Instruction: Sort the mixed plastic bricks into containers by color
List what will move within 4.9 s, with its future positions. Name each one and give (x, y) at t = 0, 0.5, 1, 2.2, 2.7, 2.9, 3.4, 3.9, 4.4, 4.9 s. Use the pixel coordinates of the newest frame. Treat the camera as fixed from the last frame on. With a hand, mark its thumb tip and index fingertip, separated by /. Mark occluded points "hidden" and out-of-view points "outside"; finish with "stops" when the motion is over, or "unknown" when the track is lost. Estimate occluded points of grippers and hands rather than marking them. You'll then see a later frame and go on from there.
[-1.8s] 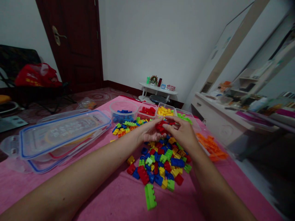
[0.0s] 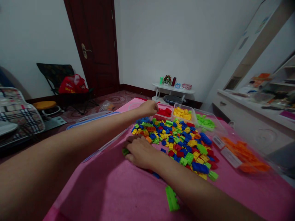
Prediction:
left hand: (155, 111)/(159, 111) (148, 129)/(149, 123) unknown
right hand: (127, 155)/(127, 149) (159, 152)/(157, 150) (164, 214)/(151, 182) (180, 140)/(175, 131) (184, 145)/(184, 139) (185, 145)/(185, 139) (192, 132)/(192, 128) (184, 135)/(182, 130) (183, 135)/(182, 131) (182, 136)/(181, 131)

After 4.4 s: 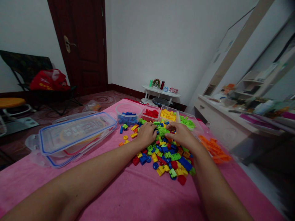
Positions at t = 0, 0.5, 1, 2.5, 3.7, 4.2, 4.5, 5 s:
handful of green bricks: (162, 130) (162, 131) (162, 128) (161, 126) (163, 126) (166, 124) (165, 124) (162, 127)
left hand: (157, 131)/(157, 128) (158, 132)/(159, 130) (161, 133)/(166, 125) (161, 127)/(164, 123) (161, 125)/(162, 123) (162, 126)/(162, 122) (156, 119)/(160, 121) (161, 125)/(161, 120)
right hand: (167, 134)/(166, 131) (165, 135)/(165, 131) (165, 132)/(160, 128) (170, 131)/(164, 127) (170, 127)/(170, 129) (173, 121)/(173, 123) (170, 121)/(170, 123) (165, 124)/(164, 125)

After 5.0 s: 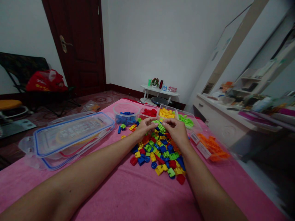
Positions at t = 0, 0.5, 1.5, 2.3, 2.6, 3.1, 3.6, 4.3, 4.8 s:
handful of green bricks: (160, 126) (158, 126) (161, 119) (184, 120) stops
handful of red bricks: hidden hidden hidden hidden hidden hidden (175, 119) (167, 119) (165, 123)
left hand: (159, 124)/(159, 119) (156, 121)/(156, 123) (153, 112)/(162, 117) (162, 136)/(162, 132) (162, 136)/(162, 132) (162, 136)/(162, 131) (162, 136)/(162, 132) (162, 135)/(162, 131) (158, 130)/(160, 131)
right hand: (163, 123)/(162, 124) (157, 128)/(156, 125) (160, 122)/(161, 120) (193, 114)/(196, 112) (177, 120)/(178, 121) (174, 122)/(178, 126) (174, 115)/(174, 121) (162, 120)/(164, 121) (160, 125)/(160, 125)

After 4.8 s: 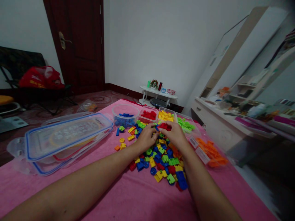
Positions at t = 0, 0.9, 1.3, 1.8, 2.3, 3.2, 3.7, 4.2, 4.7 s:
handful of red bricks: (165, 127) (162, 128) (162, 129) (159, 131) stops
left hand: (158, 134)/(160, 135) (161, 125)/(162, 126) (161, 126)/(162, 127) (160, 128)/(162, 128) (160, 129)/(161, 128) (159, 130)/(161, 129) stops
right hand: (160, 129)/(160, 129) (157, 129)/(158, 129) (157, 130)/(159, 130) (156, 133)/(157, 133) stops

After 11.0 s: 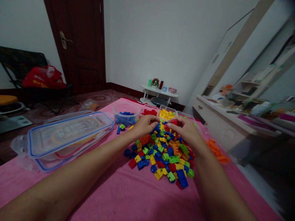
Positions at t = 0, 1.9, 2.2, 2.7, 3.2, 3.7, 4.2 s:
handful of red bricks: (171, 125) (150, 113) stops
handful of yellow bricks: hidden hidden (161, 127) (156, 127) (161, 132) (169, 112) (170, 116)
right hand: (167, 124)/(167, 124) (171, 143)/(167, 140) (171, 137)/(168, 138) (168, 143)/(168, 142) (170, 122)/(170, 117) (188, 117)/(185, 117) (174, 134)/(173, 127)

